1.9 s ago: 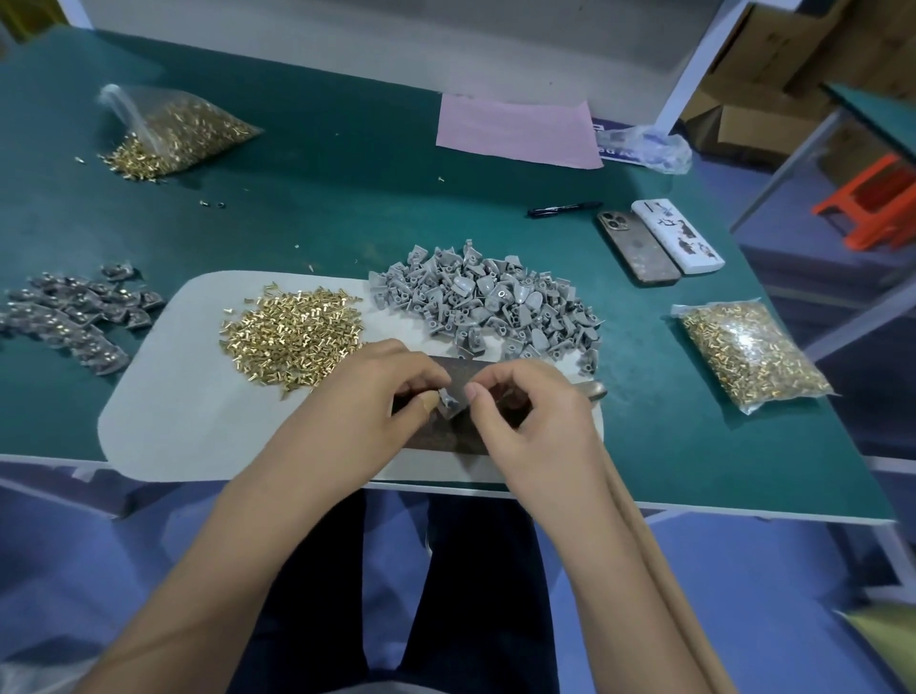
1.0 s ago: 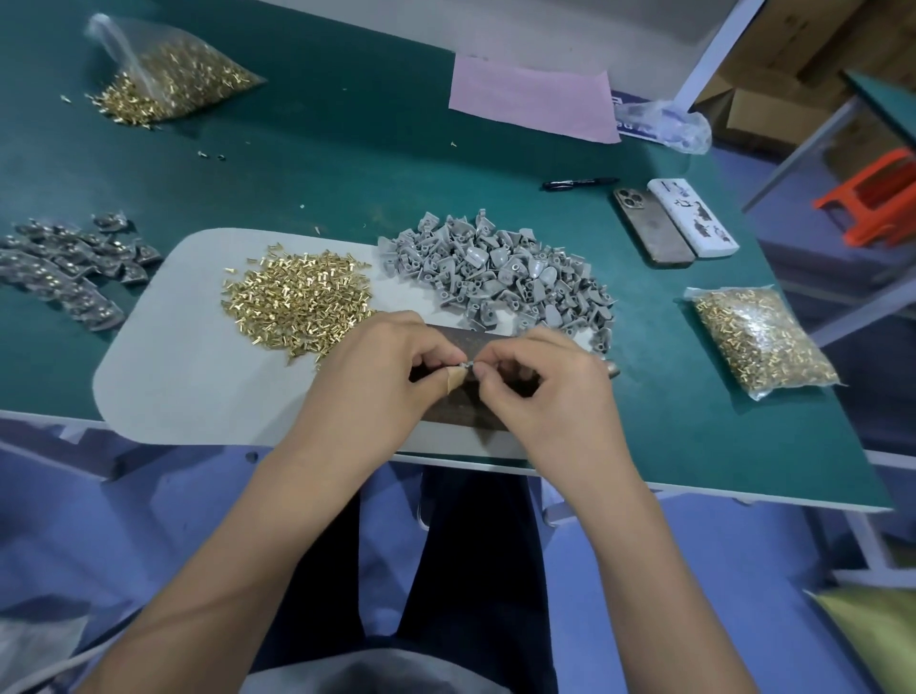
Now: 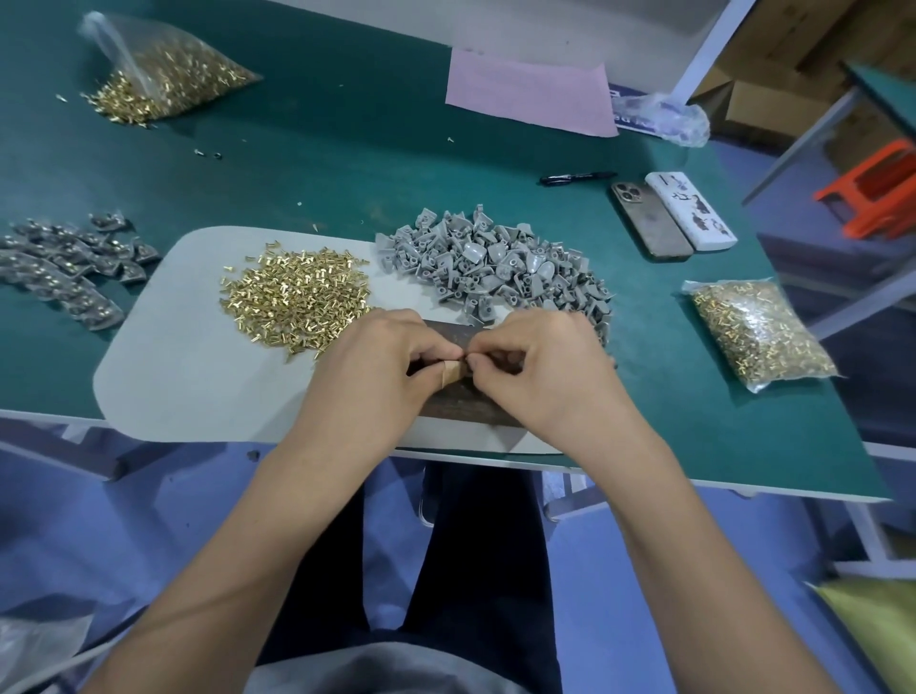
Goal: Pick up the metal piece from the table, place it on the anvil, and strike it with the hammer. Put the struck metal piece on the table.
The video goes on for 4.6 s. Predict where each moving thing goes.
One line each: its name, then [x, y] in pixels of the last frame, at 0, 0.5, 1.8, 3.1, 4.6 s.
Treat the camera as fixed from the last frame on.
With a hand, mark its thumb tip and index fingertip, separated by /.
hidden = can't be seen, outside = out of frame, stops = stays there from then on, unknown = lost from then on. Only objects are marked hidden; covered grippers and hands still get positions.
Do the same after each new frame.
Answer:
wooden-handled hammer: [598, 379] [593, 384] [536, 341] [561, 367] [598, 391]
small grey metal piece: [465, 363] [476, 367] [483, 366] [466, 359] [76, 305]
left hand: [460, 368]/[464, 359] [470, 363]/[468, 362] [480, 356]/[474, 353] [449, 357]/[450, 356] [79, 308]/[77, 327]
right hand: [479, 356]/[473, 368] [583, 368]/[589, 363] [558, 347]/[545, 322] [560, 389]/[540, 349] [100, 297]/[101, 297]

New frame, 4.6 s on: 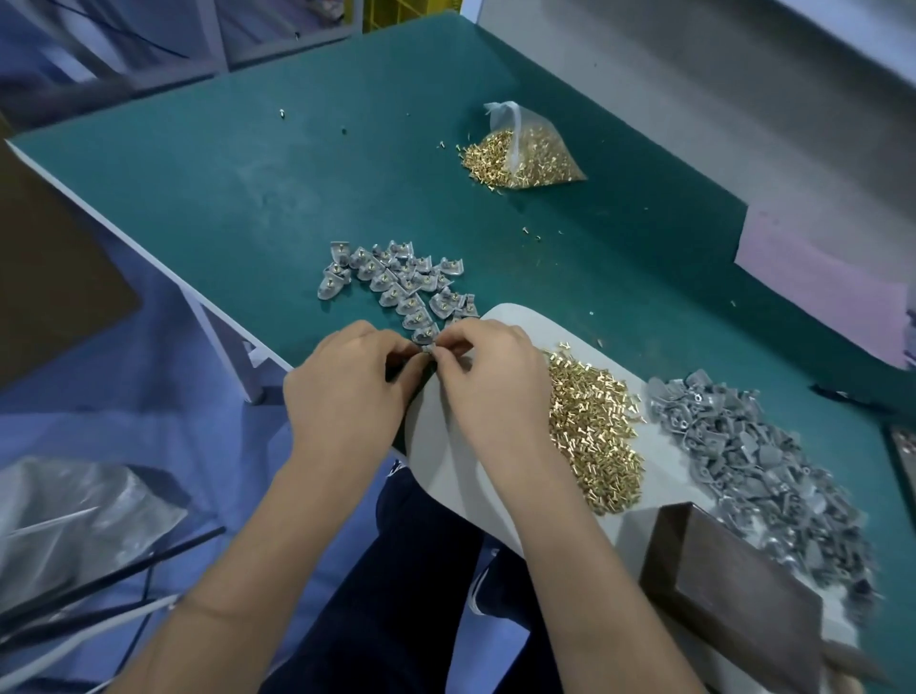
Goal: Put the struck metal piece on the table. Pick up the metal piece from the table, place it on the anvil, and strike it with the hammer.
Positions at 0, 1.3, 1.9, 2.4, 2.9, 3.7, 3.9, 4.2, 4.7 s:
left hand: [427, 348]/[410, 357] [617, 498]/[613, 491] [610, 505]/[593, 498] [591, 500]/[590, 497] [572, 504]/[576, 492] [726, 521]/[728, 548] [766, 523]/[735, 536] [665, 426]/[684, 386] [680, 432]/[686, 409]
right hand: [441, 344]/[437, 341] [702, 509]/[690, 508] [695, 510]/[683, 512] [692, 507]/[680, 512] [690, 508]/[680, 512] [727, 537]/[735, 524] [757, 533]/[753, 527] [779, 520]/[777, 522] [786, 521]/[776, 521]

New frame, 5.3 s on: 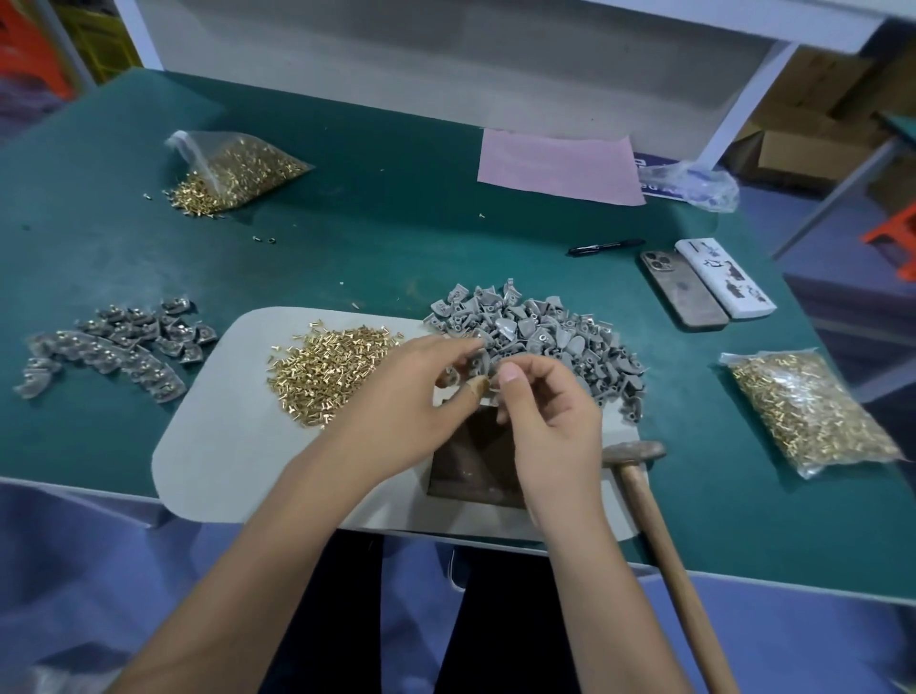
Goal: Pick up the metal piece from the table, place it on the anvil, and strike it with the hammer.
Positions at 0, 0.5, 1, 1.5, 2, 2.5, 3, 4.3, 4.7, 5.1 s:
wooden-handled hammer: [630, 475] [630, 475] [630, 475] [630, 475] [630, 475] [630, 475] [630, 475] [597, 424] [561, 448] [568, 450]
small grey metal piece: [477, 366] [488, 464] [484, 465] [478, 459] [477, 459] [481, 459] [480, 461] [516, 461] stops
left hand: [482, 381]/[489, 337] [489, 467]/[518, 427] [486, 460]/[488, 445] [485, 462]/[476, 457] [479, 459]/[479, 449] [470, 458]/[476, 451] [478, 458]/[473, 451] [507, 453]/[503, 446] [501, 452]/[506, 441] [507, 454]/[506, 448]
right hand: [510, 364]/[500, 366] [547, 431]/[542, 434] [500, 465]/[494, 470] [494, 461]/[484, 465] [488, 453]/[484, 467] [489, 443]/[480, 454] [492, 458]/[485, 450] [622, 458]/[602, 430] [586, 480]/[565, 434] [589, 479]/[571, 437]

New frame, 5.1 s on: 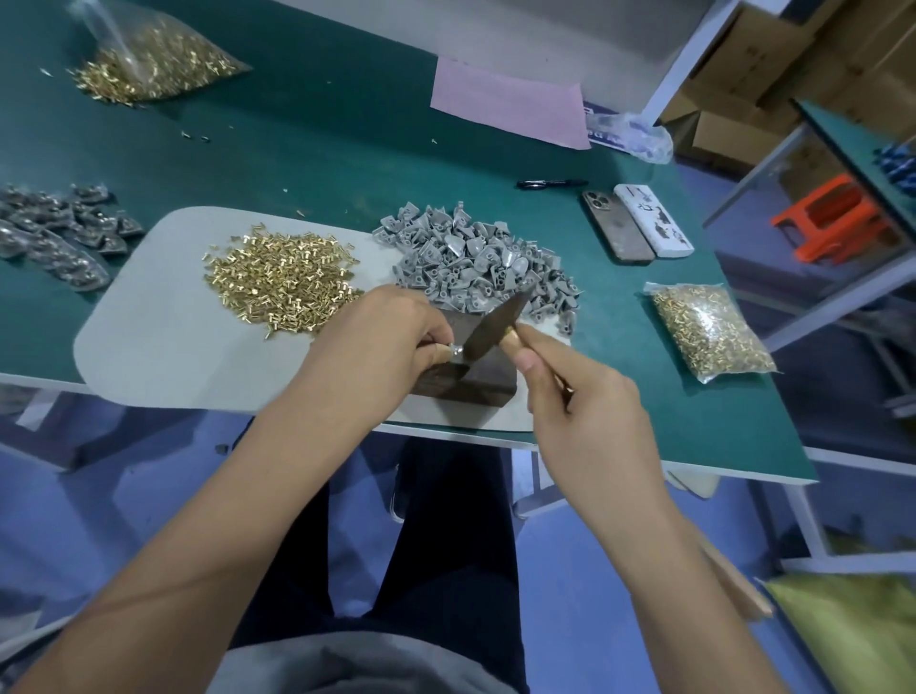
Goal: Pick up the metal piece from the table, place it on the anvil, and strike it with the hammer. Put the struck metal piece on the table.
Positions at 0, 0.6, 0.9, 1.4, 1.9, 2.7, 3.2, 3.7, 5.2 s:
wooden-handled hammer: [508, 338] [545, 299] [547, 297] [539, 317] [537, 324] [523, 330] [561, 321] [552, 371] [550, 371]
small grey metal piece: [458, 352] [462, 354] [462, 352] [461, 353] [462, 345] [464, 352] [464, 350] [458, 344] [87, 281]
left hand: [453, 345]/[452, 341] [451, 341]/[447, 344] [454, 342]/[452, 341] [455, 343]/[456, 338] [446, 343]/[446, 342] [455, 334]/[450, 334] [461, 336]/[458, 334] [440, 347]/[438, 346] [70, 281]/[51, 280]
right hand: [526, 354]/[512, 321] [552, 336]/[540, 296] [564, 333]/[558, 289] [555, 343]/[537, 310] [555, 346]/[546, 308] [540, 356]/[530, 323] [574, 347]/[573, 308] [556, 404]/[559, 379] [92, 272]/[87, 270]

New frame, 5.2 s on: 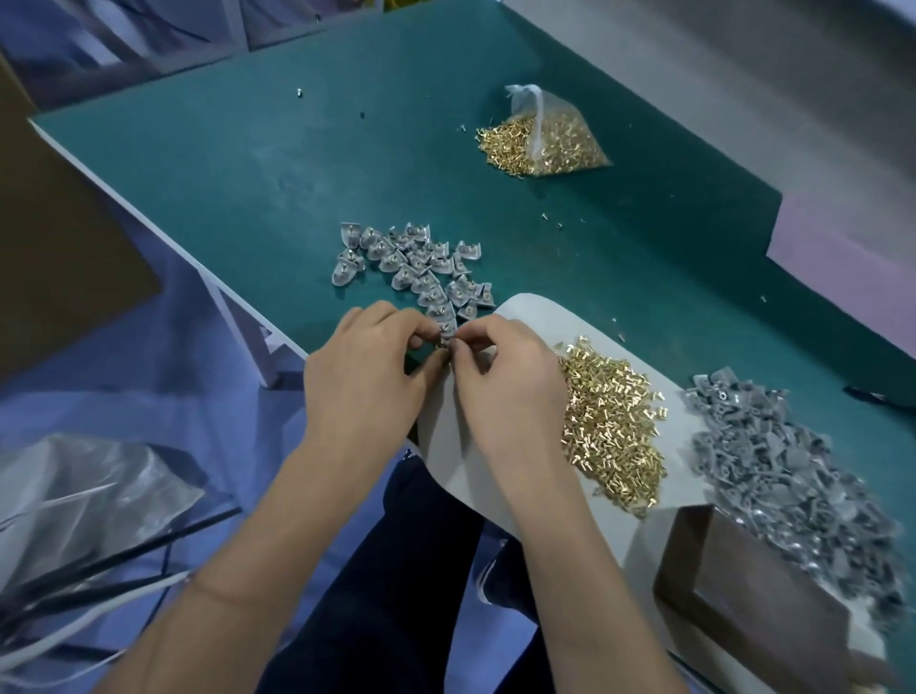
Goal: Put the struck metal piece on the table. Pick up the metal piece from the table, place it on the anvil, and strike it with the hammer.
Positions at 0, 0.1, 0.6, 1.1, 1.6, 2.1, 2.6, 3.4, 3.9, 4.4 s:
small grey metal piece: hidden hidden hidden hidden hidden hidden hidden hidden [784, 512] [817, 519]
left hand: [445, 346]/[432, 338] [445, 348]/[435, 340] [553, 465]/[577, 436] [572, 462]/[561, 453] [587, 458]/[582, 452] [660, 478]/[662, 494] [789, 558]/[779, 570] [750, 510]/[767, 519] [775, 525]/[791, 523] [821, 525]/[821, 523]
right hand: [459, 341]/[455, 337] [460, 340]/[456, 338] [635, 438]/[628, 436] [645, 477]/[638, 477] [643, 483]/[636, 483] [663, 505]/[670, 480] [877, 612]/[886, 613] [898, 637]/outside [879, 641]/[899, 636] outside

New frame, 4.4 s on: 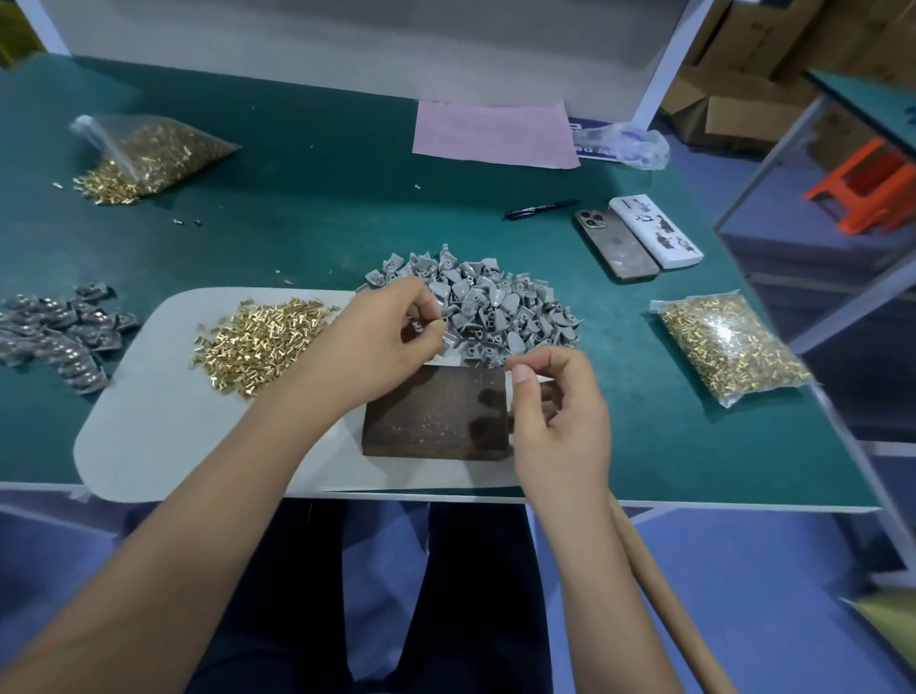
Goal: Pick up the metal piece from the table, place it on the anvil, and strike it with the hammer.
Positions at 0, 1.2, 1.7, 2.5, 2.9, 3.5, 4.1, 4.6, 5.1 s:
wooden-handled hammer: [625, 532] [625, 532] [625, 532] [625, 532] [625, 532] [625, 532] [571, 384] [474, 385] [499, 371]
small grey metal piece: [434, 323] [429, 399] [429, 402] [431, 401] [430, 403] [438, 403] stops
left hand: [441, 326]/[436, 324] [430, 399]/[433, 385] [431, 401]/[430, 389] [429, 400]/[428, 392] [427, 402]/[426, 394] [428, 400]/[426, 395] [429, 401]/[425, 399] [430, 398]/[432, 389] [430, 397]/[429, 388]
right hand: [523, 368]/[519, 368] [443, 396]/[436, 394] [446, 396]/[438, 395] [444, 397]/[435, 393] [441, 396]/[430, 403] [443, 400]/[442, 384] [599, 427]/[592, 440] [534, 414]/[515, 388] [547, 421]/[534, 385]

